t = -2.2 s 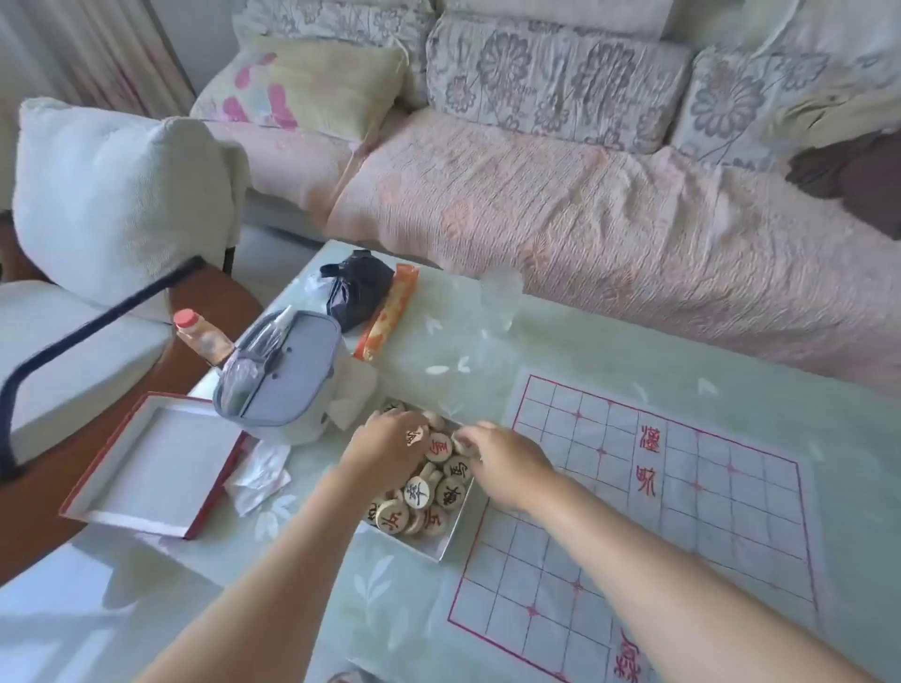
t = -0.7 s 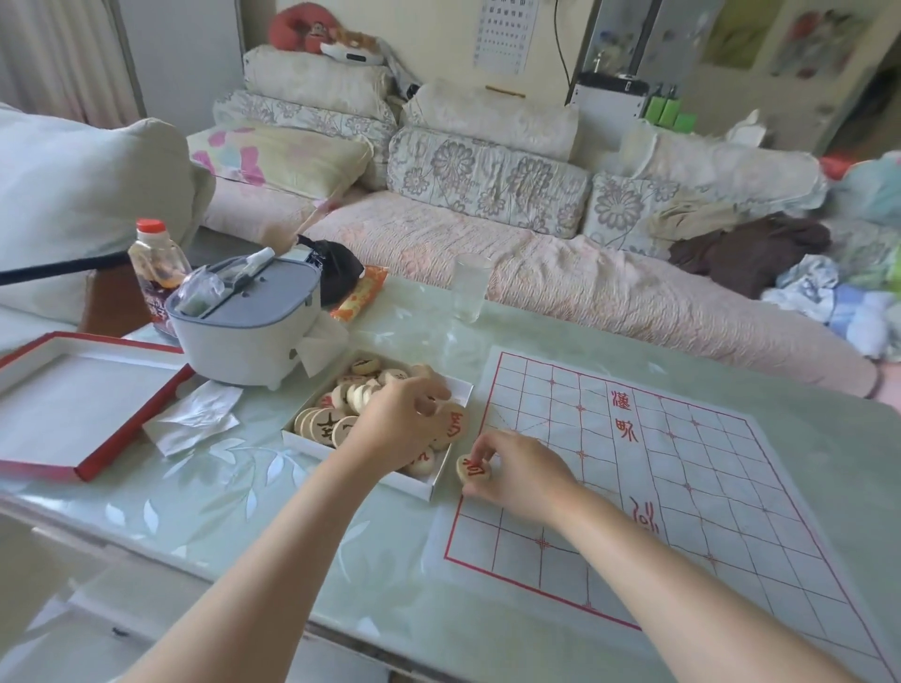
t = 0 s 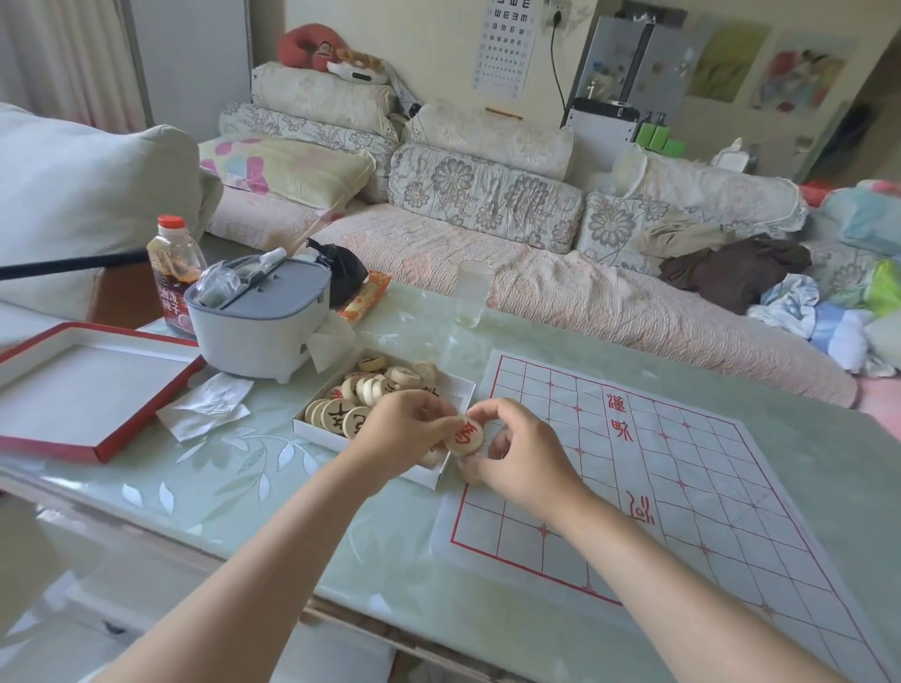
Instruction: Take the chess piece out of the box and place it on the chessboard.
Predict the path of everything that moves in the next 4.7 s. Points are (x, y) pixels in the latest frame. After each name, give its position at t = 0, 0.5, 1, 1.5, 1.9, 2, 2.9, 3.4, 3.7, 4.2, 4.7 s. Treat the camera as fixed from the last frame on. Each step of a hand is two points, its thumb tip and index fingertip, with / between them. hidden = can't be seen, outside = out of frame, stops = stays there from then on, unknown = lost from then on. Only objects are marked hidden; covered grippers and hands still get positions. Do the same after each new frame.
red horse chess piece: (465, 435) (479, 481) (466, 501) stops
red soldier chess piece: hidden hidden hidden hidden (436, 421) (423, 411) (426, 415) (592, 491) (590, 501) stops
red soldier chess piece: hidden hidden hidden (386, 434) (386, 434) (386, 434) (390, 394) (537, 451) (555, 472) (581, 494) (590, 568)
left hand: (464, 420)/(456, 421) (432, 456)/(433, 461) (408, 414)/(420, 409) (385, 414)/(390, 373) (376, 386)/(391, 382) (384, 379)/(396, 374) (384, 375)/(392, 364) (539, 443)/(554, 452) (560, 465)/(560, 452) (590, 484)/(578, 482) (571, 548)/(580, 524)
right hand: (466, 465)/(469, 425) (466, 508)/(487, 480) (468, 440)/(464, 442) (405, 443)/(432, 436) (428, 434)/(432, 410) (413, 427)/(416, 392) (427, 432)/(420, 394) (585, 489)/(586, 460) (588, 501)/(595, 498) (584, 518)/(597, 495) (598, 601)/(599, 566)

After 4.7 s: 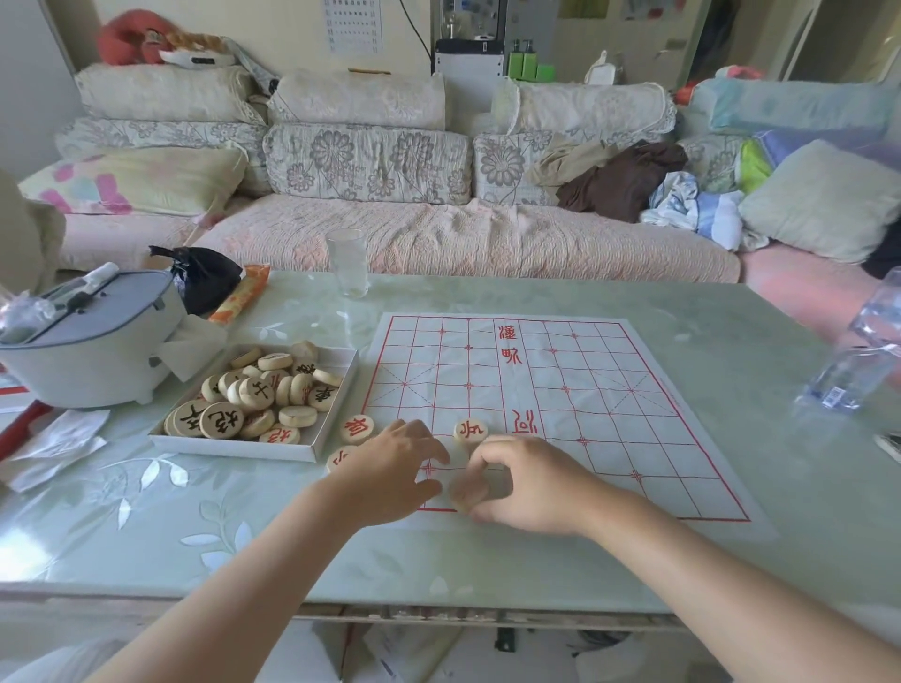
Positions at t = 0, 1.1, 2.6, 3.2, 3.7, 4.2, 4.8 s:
red cannon chess piece: (280, 437) (280, 437) (302, 408) (426, 458) (430, 469) stops
black soldier chess piece: hidden hidden (267, 385) (371, 409) (438, 407) (514, 387) (578, 381)
left hand: (446, 476)/(456, 452) (228, 406)/(244, 393) (275, 395)/(271, 357) (376, 415)/(380, 382) (448, 434)/(445, 392) (504, 382)/(500, 382) (488, 437)/(488, 418)
right hand: (470, 515)/(470, 484) (294, 424)/(289, 413) (279, 418)/(287, 409) (416, 469)/(425, 448) (444, 401)/(448, 396) (507, 405)/(513, 381) (566, 380)/(578, 380)

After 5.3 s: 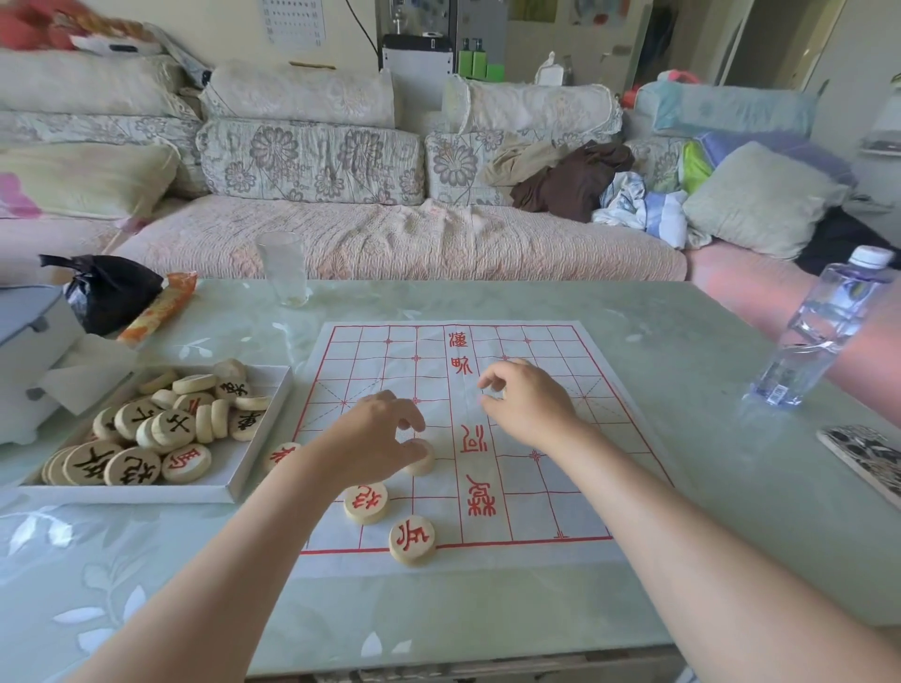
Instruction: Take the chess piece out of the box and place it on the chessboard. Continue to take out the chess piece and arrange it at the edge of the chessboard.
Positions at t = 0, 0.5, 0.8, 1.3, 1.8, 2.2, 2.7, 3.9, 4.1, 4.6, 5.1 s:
red horse chess piece: (186, 462) (186, 462) (186, 462) (186, 462) (140, 424) (109, 425) (123, 414) (323, 402) (341, 397) (355, 388) (342, 393)
red soldier chess piece: hidden hidden hidden hidden hidden hidden (186, 394) (375, 408) (428, 369) (413, 395) (410, 397)
left hand: (428, 443)/(427, 424) (251, 420)/(263, 402) (144, 435)/(163, 408) (128, 452)/(150, 422) (116, 404)/(136, 393) (71, 406)/(103, 395) (84, 398)/(115, 388) (311, 379)/(322, 373) (327, 379)/(337, 369) (345, 381)/(344, 372) (314, 384)/(327, 375)
right hand: (485, 394)/(481, 386) (293, 435)/(285, 426) (186, 454)/(193, 434) (156, 461)/(176, 436) (115, 458)/(104, 403) (201, 397)/(162, 394) (180, 383)/(176, 381) (360, 408)/(371, 402) (411, 367)/(424, 368) (403, 388)/(405, 380) (325, 402)/(338, 390)

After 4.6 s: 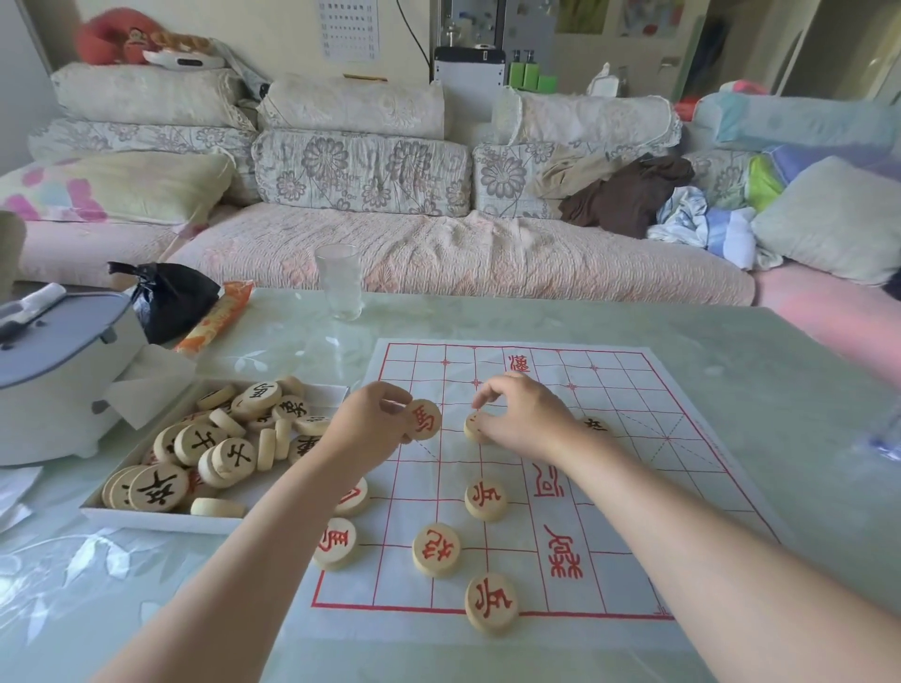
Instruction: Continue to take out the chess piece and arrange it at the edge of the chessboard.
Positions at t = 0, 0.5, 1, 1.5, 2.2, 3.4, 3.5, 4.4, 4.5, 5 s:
red horse chess piece: (421, 418) (409, 424) (388, 370) (376, 358) stops
red advisor chess piece: hidden hidden hidden hidden hidden hidden hidden (370, 378) (372, 387) (354, 403)
red elephant chess piece: hidden hidden hidden hidden hidden hidden hidden (246, 403) (263, 405) (270, 401)
left hand: (412, 410)/(410, 400) (380, 413)/(392, 402) (325, 434)/(317, 409) (326, 435)/(314, 417) (144, 425)/(166, 403) (158, 438)/(158, 430) (162, 439)/(162, 428) (223, 391)/(243, 376) (238, 400)/(257, 381) (270, 389)/(267, 385)
right hand: (472, 420)/(473, 411) (393, 434)/(406, 421) (375, 372)/(390, 365) (369, 356)/(381, 354) (225, 392)/(199, 393) (166, 429)/(185, 409) (165, 431)/(183, 414) (357, 385)/(367, 365) (360, 393)/(369, 377) (346, 390)/(343, 382)

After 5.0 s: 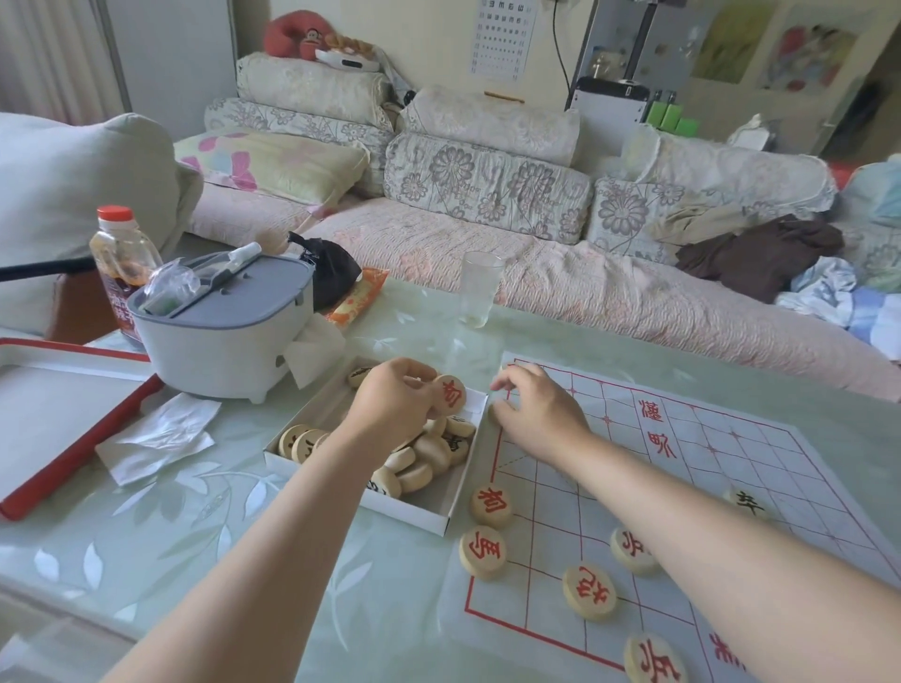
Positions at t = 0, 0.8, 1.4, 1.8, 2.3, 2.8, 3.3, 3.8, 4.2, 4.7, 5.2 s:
red elephant chess piece: (446, 394) (544, 380) (508, 387) stops
red chariot chess piece: hidden hidden hidden hidden hidden hidden (390, 392) (428, 402) (497, 358) (516, 349) (516, 352)
red advisor chess piece: hidden (359, 419) hidden hidden hidden hidden hidden (393, 405) (435, 392) (453, 375) (465, 377)
left hand: (440, 382)/(436, 377) (480, 441)/(472, 403) (457, 413)/(459, 383) (347, 392)/(375, 369) (355, 416)/(362, 400) (327, 386)/(336, 385) (345, 378)/(346, 363) (384, 388)/(395, 369) (423, 378)/(434, 371) (448, 359)/(451, 353) (464, 361)/(460, 353)
right hand: (497, 398)/(493, 390) (533, 380)/(548, 378) (508, 379)/(508, 389) (423, 388)/(410, 392) (355, 456)/(364, 445) (359, 463)/(346, 446) (391, 397)/(385, 382) (408, 405)/(410, 387) (482, 362)/(498, 356) (508, 347)/(519, 348) (497, 337)/(491, 344)

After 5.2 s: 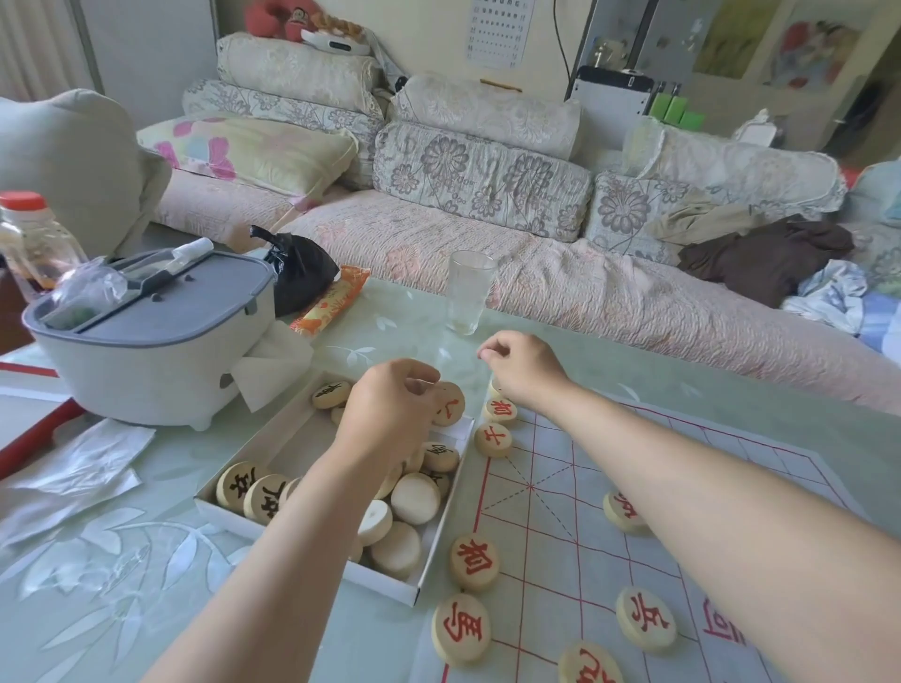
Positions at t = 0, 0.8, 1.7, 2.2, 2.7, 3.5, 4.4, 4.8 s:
red advisor chess piece: (445, 404) (486, 455) hidden hidden (485, 510) stops
red general chess piece: hidden hidden hidden hidden (333, 438) (378, 458) (506, 484) (506, 462)
black elephant chess piece: hidden hidden hidden hidden hidden (406, 488) (576, 580) (576, 580)
left hand: (444, 384)/(440, 373) (437, 459)/(449, 439) (284, 446)/(340, 433) (337, 443)/(328, 444) (333, 450)/(326, 428) (395, 486)/(390, 423) (514, 519)/(516, 449) (496, 491)/(513, 419)
right hand: (485, 351)/(479, 358) (469, 464)/(486, 453) (407, 469)/(376, 462) (335, 476)/(345, 449) (360, 430)/(373, 437) (402, 495)/(401, 466) (522, 476)/(529, 463) (493, 469)/(510, 448)

